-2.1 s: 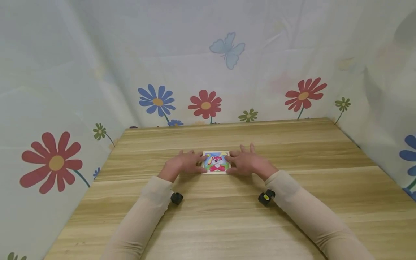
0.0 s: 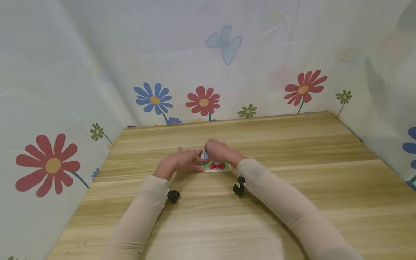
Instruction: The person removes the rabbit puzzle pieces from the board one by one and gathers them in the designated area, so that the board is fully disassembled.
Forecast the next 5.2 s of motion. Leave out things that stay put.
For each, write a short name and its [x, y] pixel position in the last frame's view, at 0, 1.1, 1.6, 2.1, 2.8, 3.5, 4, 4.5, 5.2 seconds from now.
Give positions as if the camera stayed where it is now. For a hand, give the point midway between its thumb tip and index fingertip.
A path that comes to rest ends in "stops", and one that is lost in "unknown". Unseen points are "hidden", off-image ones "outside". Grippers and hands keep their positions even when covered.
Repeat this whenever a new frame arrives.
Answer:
blue and green corner puzzle piece: [205, 155] [205, 154] [205, 152] [219, 143] [239, 145] [237, 146] [237, 148] hidden hidden
right hand: [203, 156] [202, 151] [202, 150] [214, 141] [234, 144] [233, 146] [233, 147] [224, 145] [209, 151]

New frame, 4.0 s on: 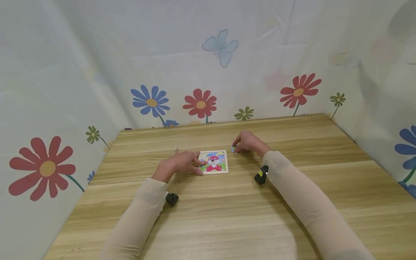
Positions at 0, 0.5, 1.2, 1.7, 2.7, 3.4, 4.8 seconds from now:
blue puzzle piece with red patch: [213, 155] [213, 155] [211, 155] [211, 155] [211, 154] [212, 154] [233, 142]
right hand: [230, 149] [221, 147] [206, 153] [205, 155] [205, 155] [207, 154] [229, 142]

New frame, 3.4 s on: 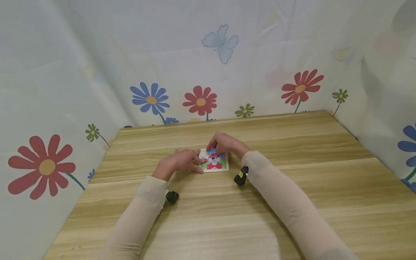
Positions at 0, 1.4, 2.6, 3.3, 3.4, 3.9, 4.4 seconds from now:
blue puzzle piece with red patch: [212, 152] [234, 140] [245, 144] stops
right hand: [208, 152] [229, 140] [240, 143] [241, 141] [239, 140] [218, 150] [215, 154]

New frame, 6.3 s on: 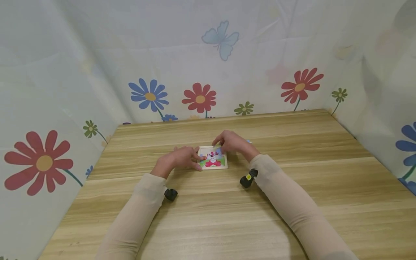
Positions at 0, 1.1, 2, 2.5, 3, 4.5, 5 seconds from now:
blue and yellow corner puzzle piece: [218, 150] [237, 144] [236, 152] [238, 152] [254, 143] stops
right hand: [214, 147] [233, 142] [232, 150] [234, 150] [248, 141] [249, 137] [214, 147]

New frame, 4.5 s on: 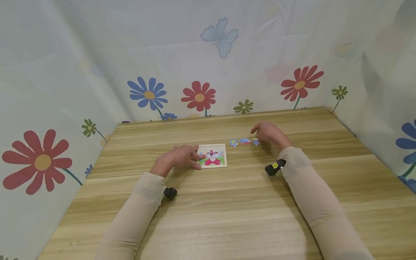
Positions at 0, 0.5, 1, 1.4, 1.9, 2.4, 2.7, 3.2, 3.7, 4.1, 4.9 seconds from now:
light blue edge puzzle piece: [203, 156] [203, 156] [203, 156] [203, 155] [202, 155] [202, 154] [203, 153] [202, 153] [205, 147] [222, 141] [234, 149]
right hand: [249, 135] [213, 146] [204, 155] [204, 155] [203, 155] [203, 153] [204, 152] [203, 152] [205, 146] [221, 138] [232, 148]

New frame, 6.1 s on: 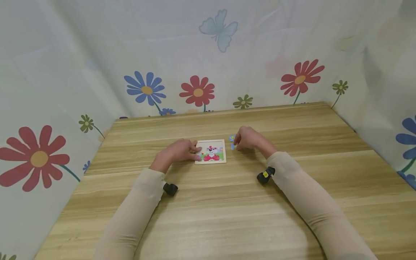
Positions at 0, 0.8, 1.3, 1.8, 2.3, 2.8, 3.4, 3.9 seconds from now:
right hand: [231, 147] [228, 144] [208, 148] [205, 151] [206, 151] [206, 150] stops

